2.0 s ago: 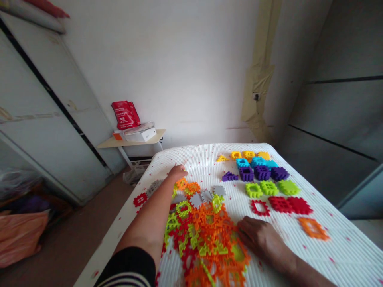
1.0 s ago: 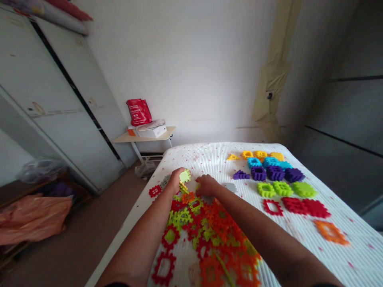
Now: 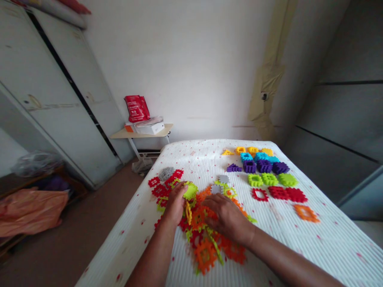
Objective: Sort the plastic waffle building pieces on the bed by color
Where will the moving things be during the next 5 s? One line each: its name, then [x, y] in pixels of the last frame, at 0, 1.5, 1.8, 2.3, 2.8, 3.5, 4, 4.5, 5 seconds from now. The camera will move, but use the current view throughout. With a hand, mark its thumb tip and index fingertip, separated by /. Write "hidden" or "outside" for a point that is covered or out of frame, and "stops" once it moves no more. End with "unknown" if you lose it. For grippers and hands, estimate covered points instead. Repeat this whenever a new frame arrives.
lime green solid square piece: [190, 191] [214, 199] [212, 199] [215, 203] [224, 199] [291, 175] [290, 176] [288, 176] [285, 176]
lime green solid square piece: hidden [199, 195] [199, 200] [201, 203] [207, 206] [199, 200] [200, 201] [196, 197] [196, 197]
yellow square frame piece: [189, 212] [196, 215] stops
left hand: [188, 187]/[188, 184] [195, 193]/[196, 184] [202, 197]/[197, 185] [206, 200]/[201, 188] [203, 198]/[201, 189] [195, 192]/[191, 186] [195, 194]/[191, 186] [193, 195]/[191, 186] [194, 198]/[195, 198]
right hand: [208, 220]/[201, 209] [217, 210]/[217, 193] [216, 211]/[217, 194] [212, 215]/[210, 193] [219, 213]/[216, 190] [297, 182]/[287, 169] [296, 183]/[285, 170] [271, 179]/[264, 170] [214, 201]/[210, 196]

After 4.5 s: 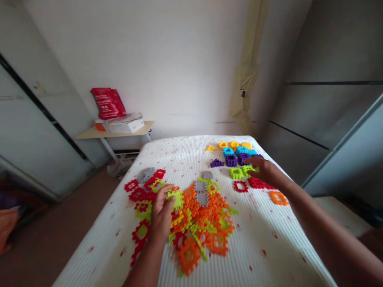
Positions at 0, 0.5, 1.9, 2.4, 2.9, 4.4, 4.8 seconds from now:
lime green solid square piece: [176, 199] [177, 198] [246, 166] [255, 166] [263, 166] stops
lime green window square piece: hidden hidden hidden hidden hidden [166, 196] [193, 195]
left hand: [174, 197]/[172, 186] [175, 199]/[176, 199] [175, 200]/[172, 195] [176, 199]/[172, 195] [174, 199]/[172, 195] [166, 189]/[164, 184] [186, 203]/[182, 189]
right hand: [250, 171]/[243, 163] [196, 200]/[192, 195] [247, 175]/[242, 161] unknown

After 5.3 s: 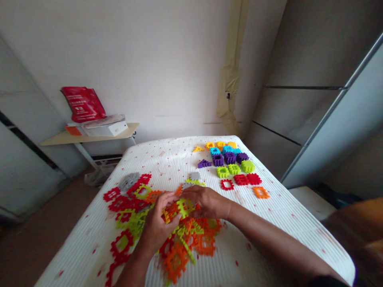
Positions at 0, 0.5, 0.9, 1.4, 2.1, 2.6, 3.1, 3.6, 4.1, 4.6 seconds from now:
lime green window square piece: [185, 206] [182, 207] [193, 193] [233, 167] stops
lime green solid square piece: hidden hidden hidden hidden hidden [194, 183] [188, 179] [182, 178] [161, 194] [152, 200]
left hand: [176, 213]/[173, 194] [179, 210]/[175, 197] [177, 208]/[169, 191] [173, 204]/[166, 192] [168, 203]/[162, 191] [139, 200]/[140, 194] [142, 200]/[144, 195] [144, 200]/[147, 196] [159, 201]/[156, 199] [145, 198]/[142, 194]
right hand: [191, 218]/[179, 200] [188, 218]/[181, 202] [197, 203]/[189, 184] [238, 171]/[232, 162] [239, 170]/[231, 161] [206, 181]/[201, 183] [192, 181]/[193, 176] [188, 180]/[184, 170] [171, 191]/[169, 197] [171, 198]/[163, 190]

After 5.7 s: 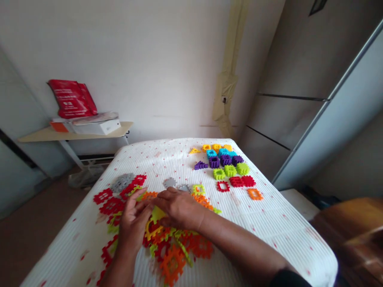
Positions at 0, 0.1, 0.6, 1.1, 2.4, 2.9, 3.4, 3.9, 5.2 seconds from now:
lime green solid square piece: [158, 213] [158, 213] [200, 175] [242, 164] stops
lime green window square piece: hidden hidden hidden hidden [138, 191] [138, 190] [153, 187] [180, 205] [229, 169]
left hand: [156, 204]/[145, 189] [156, 204]/[145, 188] [150, 203]/[141, 188] [149, 202]/[142, 190] [132, 195]/[131, 200] [134, 194]/[131, 199] [144, 192]/[146, 193] [169, 208]/[175, 209] [167, 205]/[172, 201]
right hand: [158, 223]/[152, 205] [160, 224]/[154, 205] [202, 184]/[196, 170] [246, 168]/[240, 160] [207, 201]/[209, 205] [204, 208]/[207, 209] [205, 204]/[205, 207] [186, 221]/[179, 198] [222, 176]/[217, 170]

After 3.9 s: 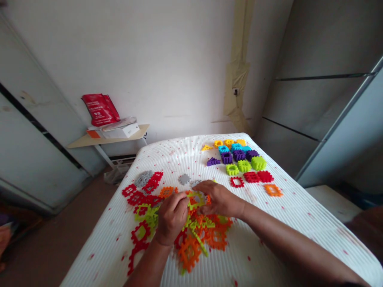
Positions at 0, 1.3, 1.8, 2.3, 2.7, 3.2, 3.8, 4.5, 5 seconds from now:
lime green window square piece: [193, 199] [243, 164] stops
lime green square frame piece: [212, 185] [212, 185] [212, 185] [212, 185] [211, 184] [195, 188] [197, 190] [232, 166] [232, 167]
left hand: [184, 202]/[189, 202] [182, 199]/[186, 195] [188, 196]/[192, 193] [210, 181]/[208, 180] [204, 182]/[205, 183] [191, 190]/[188, 184] [193, 193]/[184, 182] [188, 190]/[180, 182] [188, 190]/[181, 182]
right hand: [200, 214]/[192, 192] [236, 172]/[230, 165] [232, 176]/[228, 173] [229, 195]/[230, 201] [229, 195]/[229, 200] [229, 194]/[227, 197] [200, 200]/[196, 182] [235, 171]/[228, 162] [237, 172]/[231, 164]

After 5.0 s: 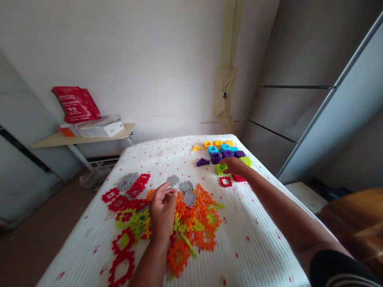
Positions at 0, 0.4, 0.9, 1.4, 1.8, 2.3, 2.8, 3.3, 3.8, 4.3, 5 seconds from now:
lime green triangle piece: hidden hidden hidden hidden [191, 196] [192, 196] [192, 196] [201, 169] [203, 173] stops
left hand: [177, 192]/[170, 184] [172, 195]/[171, 192] [169, 200]/[173, 198] [160, 197]/[159, 188] [160, 197]/[161, 188] [174, 200]/[180, 195] [176, 200]/[180, 196] [173, 200]/[178, 196] stops
right hand: [225, 172]/[220, 164] [222, 180]/[217, 176] [205, 196]/[195, 197] [178, 190]/[168, 183] [202, 191]/[193, 193] [194, 199]/[190, 196] [197, 201]/[193, 196] [209, 171]/[205, 170] [212, 171]/[208, 171] [204, 176]/[200, 177] [211, 184]/[204, 183]

